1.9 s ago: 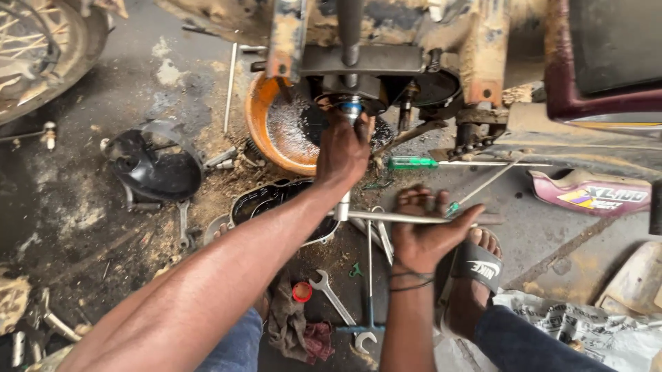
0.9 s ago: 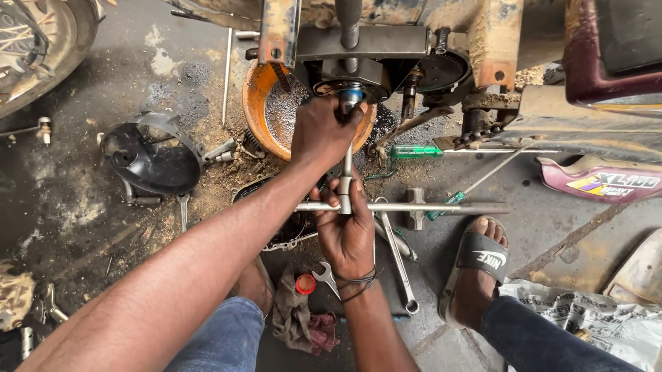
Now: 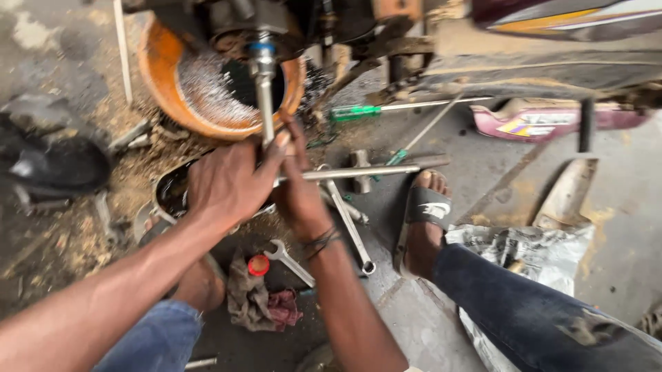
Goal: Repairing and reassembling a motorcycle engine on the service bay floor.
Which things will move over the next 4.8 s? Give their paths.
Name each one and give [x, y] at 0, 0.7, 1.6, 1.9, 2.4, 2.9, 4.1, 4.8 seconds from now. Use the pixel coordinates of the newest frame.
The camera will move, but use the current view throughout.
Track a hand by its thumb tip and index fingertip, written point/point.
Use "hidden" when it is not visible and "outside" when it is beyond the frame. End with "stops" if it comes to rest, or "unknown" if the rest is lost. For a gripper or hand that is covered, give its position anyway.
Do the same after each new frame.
sliding T-handle socket wrench with blue-banded socket: [273, 165] [269, 161] [267, 154] [273, 153] [276, 153] [286, 158] [285, 144] [286, 161]
short steel pipe: [349, 209] [328, 209] [366, 235] [456, 180] [428, 160] [415, 160] [422, 153] [420, 165]
long double-ended ring spanner: [346, 220] [302, 216] [306, 255] stops
left hand: [285, 146]/[251, 167] [282, 146]/[259, 156] [279, 140]/[254, 162] [278, 141]/[257, 158] [281, 139]/[261, 152] [255, 156]/[260, 143] [251, 147]/[245, 133] [280, 160]/[262, 151]
right hand: [282, 147]/[283, 115] [330, 232]/[326, 216] [392, 239]/[381, 217] [463, 189]/[465, 179] [441, 171]/[439, 154] [429, 170]/[430, 158] [440, 166]/[447, 157] [425, 181]/[447, 172]

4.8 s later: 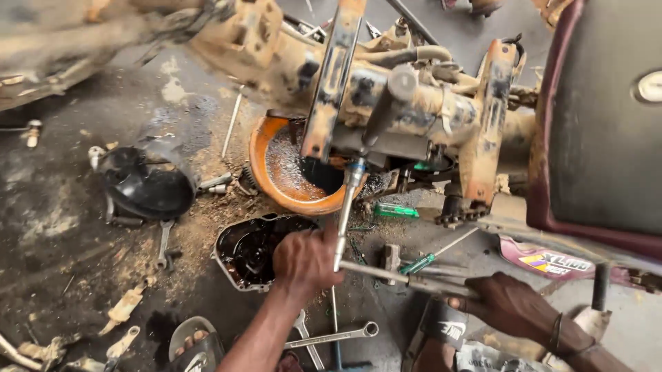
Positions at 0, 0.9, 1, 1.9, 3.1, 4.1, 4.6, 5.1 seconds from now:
sliding T-handle socket wrench with blue-banded socket: [339, 255] [335, 255] [340, 252] [345, 251] [349, 246] [365, 257] [380, 247] [402, 258]
short steel pipe: [451, 289] [444, 283] [445, 280] [460, 285] [469, 276] outside [580, 300] [550, 219]
left hand: [335, 253]/[325, 245] [328, 258]/[320, 224] [327, 247]/[320, 230] [331, 237]/[317, 234] [339, 244]/[330, 230] [352, 253]/[347, 233] [372, 252]/[361, 234] [378, 247]/[367, 248]
right hand: [454, 305]/[472, 300] [448, 286]/[465, 292] [448, 282]/[482, 304] [463, 287]/[508, 304] [489, 286]/[526, 298] outside unknown

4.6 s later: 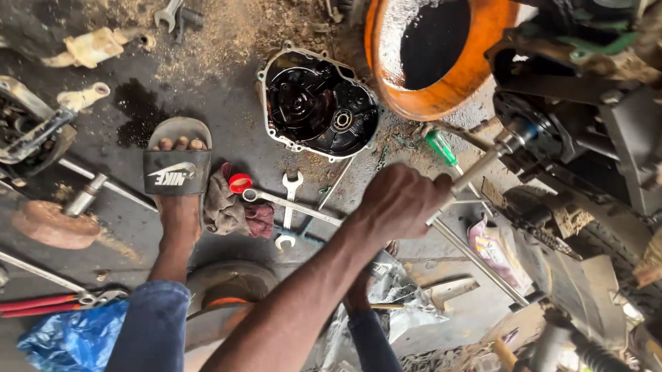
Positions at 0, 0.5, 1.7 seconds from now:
sliding T-handle socket wrench with blue-banded socket: [434, 210] [433, 221] [412, 237]
short steel pipe: [516, 332] [575, 298] [483, 299]
left hand: [421, 205]/[428, 184] [430, 205]/[418, 195] [424, 233]/[409, 216]

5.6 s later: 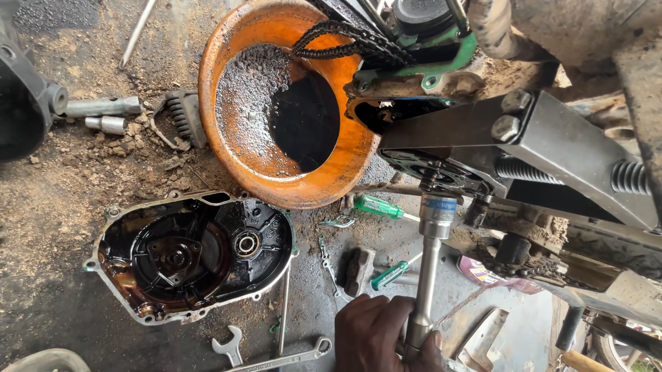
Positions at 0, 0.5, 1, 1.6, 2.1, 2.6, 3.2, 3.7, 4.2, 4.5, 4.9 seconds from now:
sliding T-handle socket wrench with blue-banded socket: [419, 320] [419, 322] [348, 300] [315, 309] [311, 313] [312, 315] [309, 317] [307, 317] [346, 325] [375, 292] outside
short steel pipe: hidden hidden [469, 365] [367, 257] stops
small shaft nut: [432, 173] [432, 173] [432, 173] [432, 173] [465, 169] [482, 178] [506, 187] [571, 179] stops
left hand: [438, 335]/[415, 321] [434, 335]/[414, 320] [354, 300]/[336, 297] [315, 315]/[303, 304] [316, 318]/[303, 309] [317, 319]/[303, 312] [317, 320]/[301, 308] [315, 322]/[300, 309] [360, 322]/[336, 329] [396, 290]/[378, 301] [438, 289]/[434, 299]

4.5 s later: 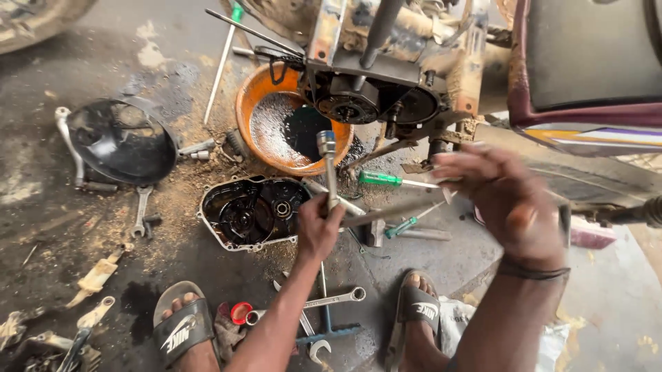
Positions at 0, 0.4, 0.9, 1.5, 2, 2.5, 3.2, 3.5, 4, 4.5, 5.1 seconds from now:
sliding T-handle socket wrench with blue-banded socket: [334, 209] [355, 195] [346, 176] [345, 182] [345, 183] [348, 175] [345, 189] [332, 199] [336, 203] [339, 214] [351, 221]
left hand: [344, 204]/[341, 216] [359, 192]/[363, 202] [341, 172]/[351, 177] [352, 167]/[351, 188] [354, 168]/[343, 188] [356, 168]/[346, 184] [356, 180]/[348, 186] [343, 190]/[341, 201] [349, 191]/[343, 200] [349, 210]/[340, 221] [366, 208]/[355, 215]
right hand: [522, 220]/[466, 154] [404, 211]/[384, 206] [284, 186]/[290, 174] [397, 172]/[384, 193] [428, 200]/[443, 173] [393, 178]/[404, 204] [365, 200]/[393, 215] [358, 219]/[371, 231] [403, 251]/[382, 239] [360, 194]/[362, 146] [350, 160]/[346, 114]

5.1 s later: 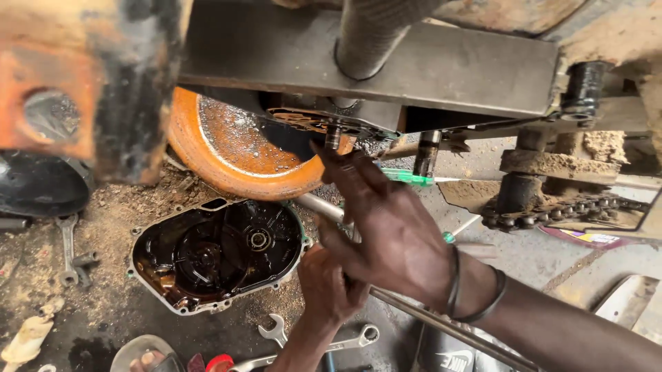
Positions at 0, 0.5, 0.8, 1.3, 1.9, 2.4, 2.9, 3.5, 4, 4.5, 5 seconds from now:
sliding T-handle socket wrench with blue-banded socket: [350, 279] [355, 270] [355, 268] [350, 293] [351, 293] [351, 291] [352, 291] [353, 289] stops
small shaft nut: [333, 134] [333, 134] [333, 134] [323, 153] [325, 151] [323, 150] [326, 149] [319, 146] stops
left hand: [370, 260]/[356, 263] [370, 254]/[356, 259] [368, 260]/[351, 269] [352, 291]/[340, 270] [350, 285]/[339, 267] [347, 282]/[340, 266] [346, 282]/[342, 267] [346, 278]/[340, 264] [348, 281]/[340, 260] [346, 278]/[340, 260] [351, 281]/[341, 270]
right hand: [335, 223]/[321, 146] [347, 220]/[338, 151] [334, 178]/[316, 163] [354, 150]/[313, 144] [354, 149]/[314, 146] [348, 152]/[316, 152] [350, 147]/[321, 152] [325, 147]/[309, 153] [322, 145]/[313, 162] [323, 145]/[314, 161] [330, 143]/[310, 155]

